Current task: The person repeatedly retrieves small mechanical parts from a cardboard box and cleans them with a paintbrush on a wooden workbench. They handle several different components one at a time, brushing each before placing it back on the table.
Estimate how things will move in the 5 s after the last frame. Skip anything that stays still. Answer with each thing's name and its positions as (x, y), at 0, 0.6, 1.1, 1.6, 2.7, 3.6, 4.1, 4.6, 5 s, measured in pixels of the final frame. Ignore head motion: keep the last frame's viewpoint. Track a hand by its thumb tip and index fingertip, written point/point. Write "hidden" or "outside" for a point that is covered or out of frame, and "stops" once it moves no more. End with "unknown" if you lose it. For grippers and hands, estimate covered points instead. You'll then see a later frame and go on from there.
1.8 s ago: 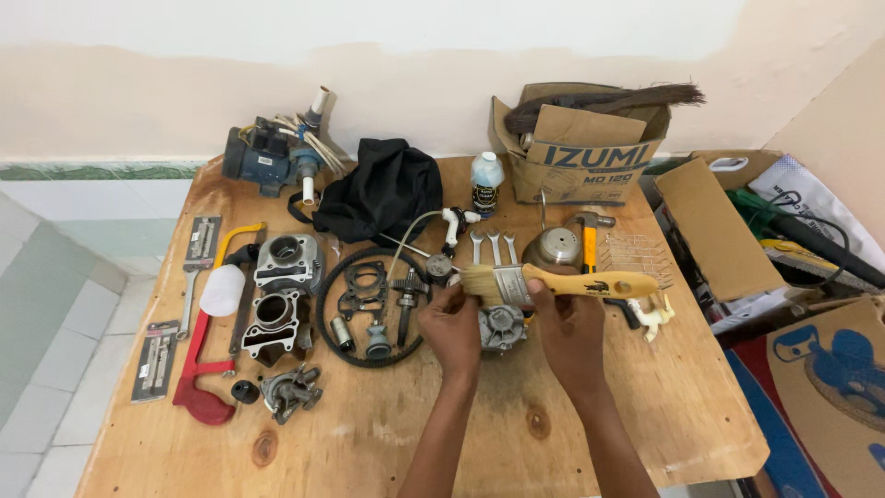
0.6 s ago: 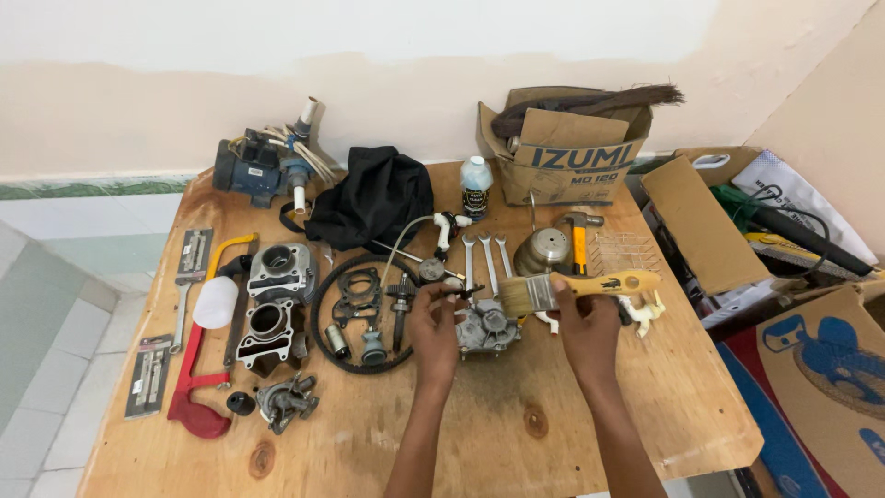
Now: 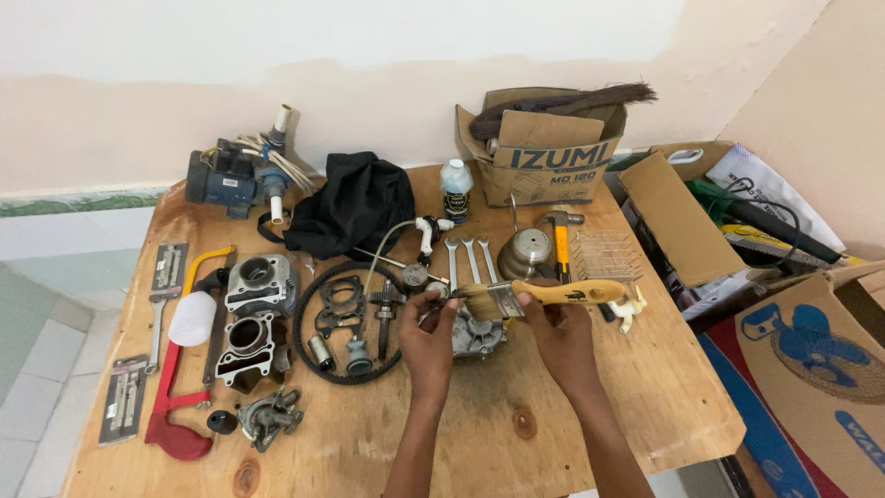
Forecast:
wooden-handled paintbrush: (542, 295) (524, 306) (539, 297) (544, 293) (533, 368) (524, 368) stops
small black double-ended link part: (445, 300) (451, 313) (462, 313) (473, 315) (423, 324) (310, 377) (315, 395) (318, 409) (318, 409)
left hand: (451, 304)/(439, 293) (463, 317)/(448, 292) (469, 324)/(461, 301) (473, 333)/(461, 308) (420, 340)/(407, 316) (301, 390)/(283, 384) (306, 407)/(295, 398) (303, 418)/(281, 397) (314, 389)/(315, 391)
right hand: (525, 296)/(523, 285) (507, 308)/(507, 294) (518, 301)/(516, 287) (526, 298)/(524, 286) (530, 328)/(539, 326) (341, 360)/(337, 357) (347, 397)/(339, 383) (342, 392)/(336, 378) (357, 375)/(360, 368)

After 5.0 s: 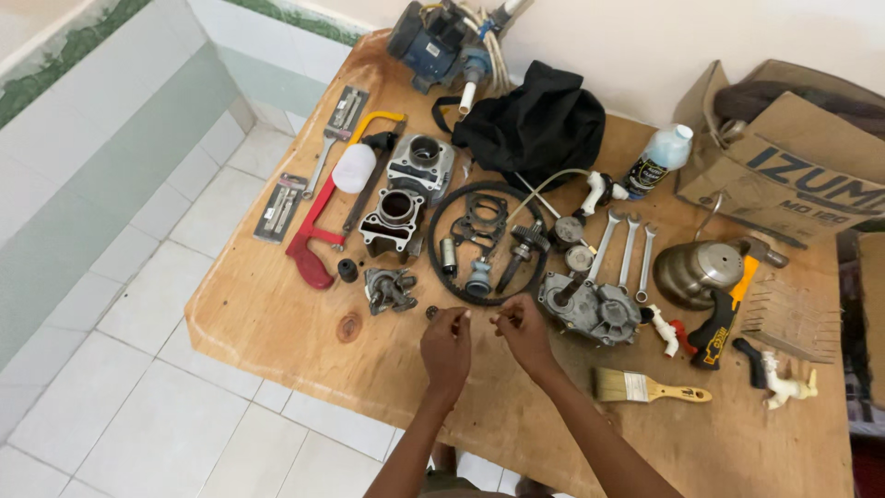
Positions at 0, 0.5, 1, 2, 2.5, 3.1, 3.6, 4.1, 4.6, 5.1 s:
left hand: (467, 312)/(466, 313) (680, 283)/(678, 297) outside outside outside outside outside outside outside outside
right hand: (500, 315)/(505, 310) (780, 315)/(800, 354) outside outside outside outside outside outside outside outside

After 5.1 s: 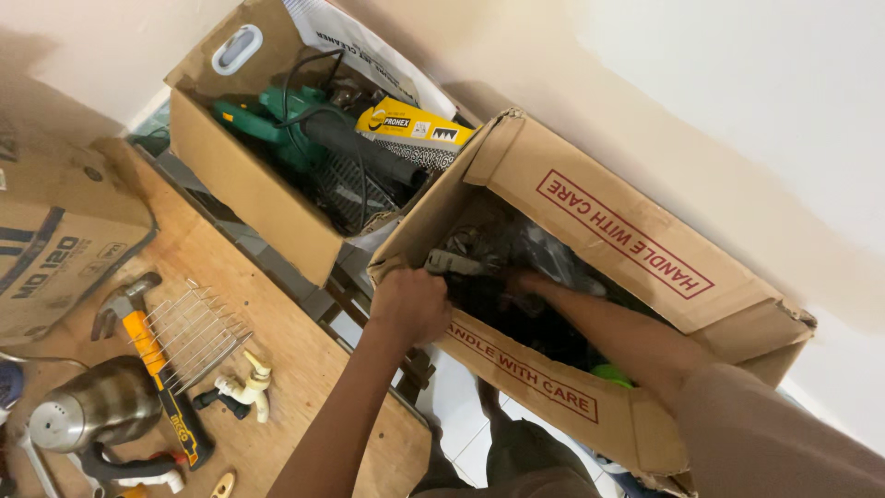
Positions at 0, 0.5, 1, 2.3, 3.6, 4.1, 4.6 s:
wooden-handled paintbrush: (223, 487) hidden hidden hidden outside outside outside
dark corded electric drill: (512, 311) (550, 291) (562, 310) outside outside outside outside
left hand: (441, 303)/(424, 309) (457, 314)/(436, 319) (453, 370)/(489, 322) outside outside outside outside
right hand: (496, 301)/(503, 299) (549, 291)/(555, 295) (593, 285)/(565, 279) outside outside outside outside

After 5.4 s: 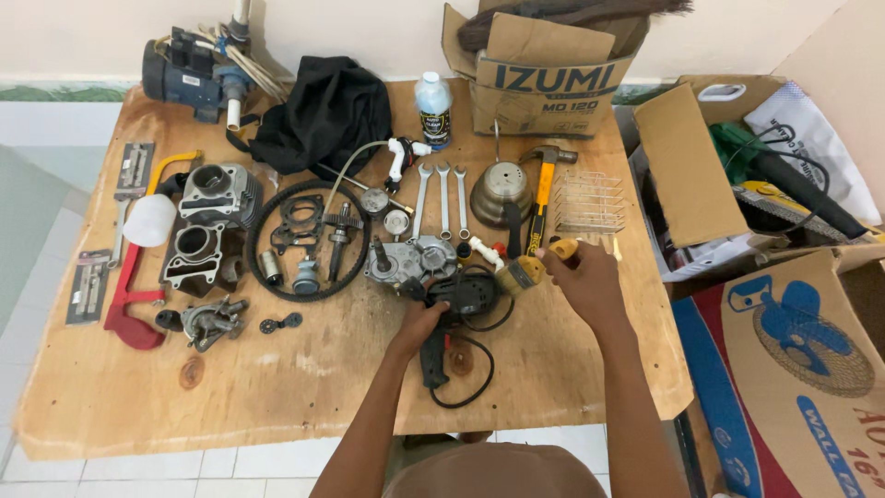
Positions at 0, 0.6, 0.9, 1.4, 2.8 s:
wooden-handled paintbrush: (536, 264) (541, 254) (540, 269) (525, 273) (498, 288)
dark corded electric drill: (456, 304) (478, 320) (477, 314) (470, 321) (470, 323)
left hand: (445, 304)/(439, 283) (459, 314)/(461, 291) (462, 320)/(447, 334) (465, 340)/(462, 332) (480, 347)/(430, 308)
right hand: (540, 252)/(551, 264) (537, 242)/(550, 256) (536, 260)/(550, 266) (524, 267)/(533, 268) (494, 290)/(503, 283)

